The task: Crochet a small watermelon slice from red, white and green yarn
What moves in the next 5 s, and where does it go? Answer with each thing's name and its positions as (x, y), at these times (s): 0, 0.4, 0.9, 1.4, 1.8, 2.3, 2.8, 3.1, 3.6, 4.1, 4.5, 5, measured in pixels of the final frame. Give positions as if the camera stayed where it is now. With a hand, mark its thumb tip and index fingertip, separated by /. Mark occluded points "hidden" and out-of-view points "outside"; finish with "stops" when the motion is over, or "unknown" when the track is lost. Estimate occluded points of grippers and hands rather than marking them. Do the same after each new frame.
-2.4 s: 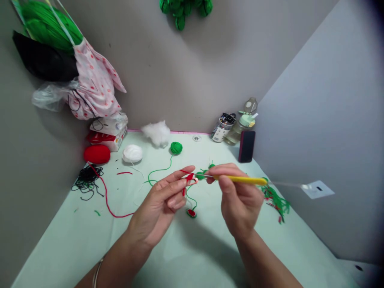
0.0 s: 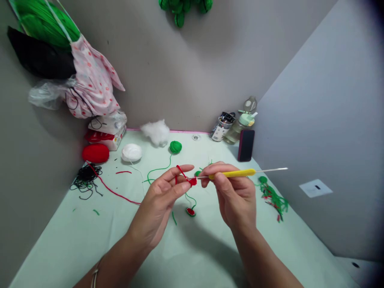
yellow-handled crochet hook: (233, 174) (233, 176) (233, 177) (236, 174) (237, 174) (235, 176) (229, 171) (225, 171) (227, 168) (224, 180) (252, 193) (267, 252)
small red crochet piece: (192, 182) (190, 180) (190, 181) (187, 181) (186, 181) (187, 181) (186, 181) (185, 181) (189, 183) (188, 183) (207, 196) (220, 251)
left hand: (193, 178)/(192, 167) (194, 179)/(196, 170) (192, 178)/(195, 172) (188, 174)/(186, 176) (188, 174)/(185, 180) (188, 174)/(187, 180) (193, 178)/(190, 176) (193, 176)/(185, 161) (198, 180)/(190, 164) (198, 181)/(185, 158) (209, 191)/(200, 165) (231, 260)/(192, 193)
right hand: (215, 173)/(205, 175) (212, 175)/(201, 176) (210, 175)/(201, 175) (218, 172)/(207, 173) (218, 172)/(208, 174) (215, 173)/(204, 175) (213, 170)/(204, 175) (212, 168)/(201, 173) (216, 166)/(206, 174) (205, 178)/(194, 180) (233, 189)/(221, 191) (256, 252)/(236, 246)

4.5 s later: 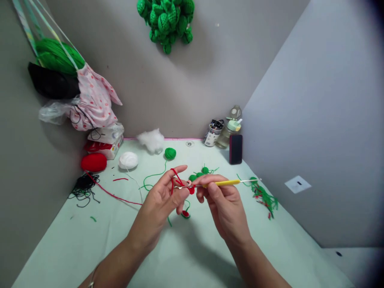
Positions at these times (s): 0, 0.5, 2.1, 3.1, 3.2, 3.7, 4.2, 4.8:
yellow-handled crochet hook: (224, 183) (234, 227) (188, 240) (230, 272) (237, 285) outside outside outside
small red crochet piece: (191, 190) (201, 235) (169, 258) (196, 271) (200, 279) outside outside (212, 287)
left hand: (191, 184)/(187, 166) (209, 239)/(182, 191) (173, 274)/(162, 227) (203, 272)/(170, 212) (209, 281)/(171, 214) outside/(194, 230) outside/(203, 232) outside/(194, 228)
right hand: (209, 181)/(201, 184) (224, 227)/(212, 227) (170, 261)/(174, 242) (206, 283)/(197, 281) (210, 287)/outside outside/(223, 283) outside/(231, 283) outside

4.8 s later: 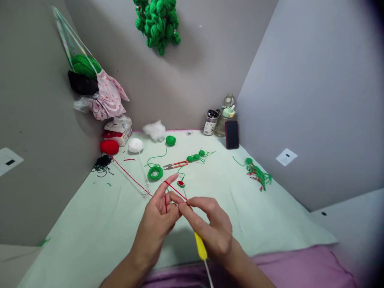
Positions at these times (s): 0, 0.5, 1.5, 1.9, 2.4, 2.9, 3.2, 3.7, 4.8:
yellow-handled crochet hook: (200, 243) (215, 205) (201, 225) (206, 210) (215, 215) (209, 208) (203, 235) (212, 199) (204, 210)
small red crochet piece: (185, 203) (186, 206) (174, 208) (179, 209) (179, 210) (179, 207) (175, 205) (179, 210) (179, 208)
left hand: (188, 198)/(178, 176) (187, 201)/(182, 185) (175, 205)/(172, 184) (179, 205)/(175, 183) (176, 202)/(174, 186) (178, 205)/(177, 187) (180, 203)/(179, 186) (178, 204)/(180, 191) (184, 208)/(181, 189)
right hand: (192, 216)/(178, 209) (192, 200)/(183, 204) (181, 208)/(170, 209) (187, 204)/(177, 206) (192, 210)/(180, 209) (192, 204)/(184, 207) (183, 213)/(171, 210) (200, 199)/(193, 204) (182, 207)/(179, 207)

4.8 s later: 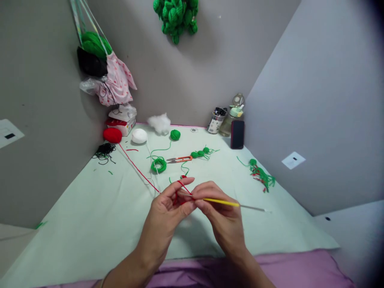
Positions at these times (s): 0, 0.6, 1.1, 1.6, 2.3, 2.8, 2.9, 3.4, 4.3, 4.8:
yellow-handled crochet hook: (221, 202) (219, 197) (223, 200) (223, 199) (224, 205) (218, 204) (218, 205) (218, 210) (216, 207) (215, 205)
small red crochet piece: (193, 198) (194, 201) (196, 199) (197, 199) (194, 201) (193, 200) (193, 200) (191, 198) (189, 203) (187, 205)
left hand: (198, 198)/(193, 179) (193, 189)/(192, 180) (191, 188)/(191, 178) (194, 191)/(189, 176) (194, 194)/(192, 180) (192, 193)/(188, 177) (192, 193)/(187, 177) (191, 196)/(184, 175) (189, 198)/(187, 177) (186, 197)/(187, 177)
right hand: (196, 197)/(194, 197) (197, 195)/(200, 193) (196, 193)/(202, 193) (196, 193)/(203, 193) (196, 196)/(200, 196) (192, 197)/(199, 196) (192, 197)/(198, 196) (191, 199)/(194, 200) (188, 200)/(194, 200) (188, 201)/(193, 200)

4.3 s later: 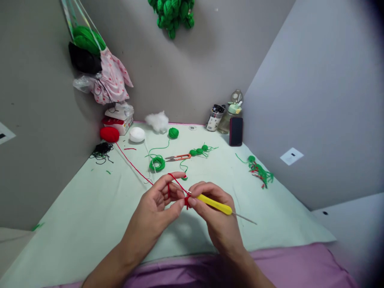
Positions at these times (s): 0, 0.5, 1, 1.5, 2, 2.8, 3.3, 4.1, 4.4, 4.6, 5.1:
yellow-handled crochet hook: (214, 204) (213, 202) (212, 201) (210, 196) (214, 195) (215, 208) (224, 227) (227, 201) (201, 238) (226, 226) (226, 201)
small red crochet piece: (187, 202) (185, 203) (184, 203) (189, 203) (191, 194) (187, 193) (185, 193) (183, 197) (186, 200) stops
left hand: (186, 196)/(185, 175) (183, 195)/(184, 175) (180, 191)/(183, 175) (180, 191)/(182, 176) (185, 190)/(180, 176) (185, 188)/(175, 165) (186, 189)/(175, 167) (181, 188)/(175, 168) (185, 193)/(181, 174) stops
right hand: (186, 198)/(192, 198) (185, 199)/(191, 198) (185, 199)/(191, 198) (189, 198)/(195, 196) (192, 189)/(197, 189) (191, 193)/(192, 192) (198, 201)/(188, 197) (203, 197)/(190, 197) (188, 208)/(174, 203) (196, 206)/(186, 201) (201, 202)/(193, 199)

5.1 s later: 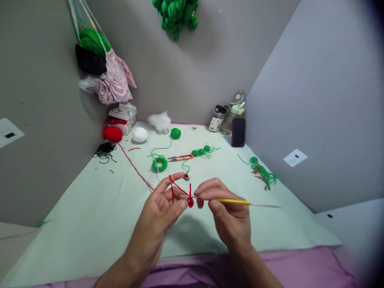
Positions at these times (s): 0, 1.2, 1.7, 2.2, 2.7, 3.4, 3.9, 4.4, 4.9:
yellow-handled crochet hook: (232, 202) (235, 218) (233, 262) (239, 257) (235, 213) (228, 200) (230, 203) (221, 234) (233, 191)
left hand: (192, 194)/(184, 173) (188, 192)/(178, 171) (186, 202)/(179, 173) (191, 197)/(177, 172) (193, 197)/(189, 177) (187, 191)/(181, 173) (194, 197)/(188, 177) (196, 198)/(188, 177) (190, 191)/(188, 177)
right hand: (207, 202)/(198, 199) (206, 205)/(192, 202) (198, 220)/(190, 214) (202, 217)/(193, 211) (206, 206)/(201, 202) (213, 199)/(202, 194) (209, 199)/(197, 197) (199, 207)/(186, 200) (218, 190)/(209, 193)

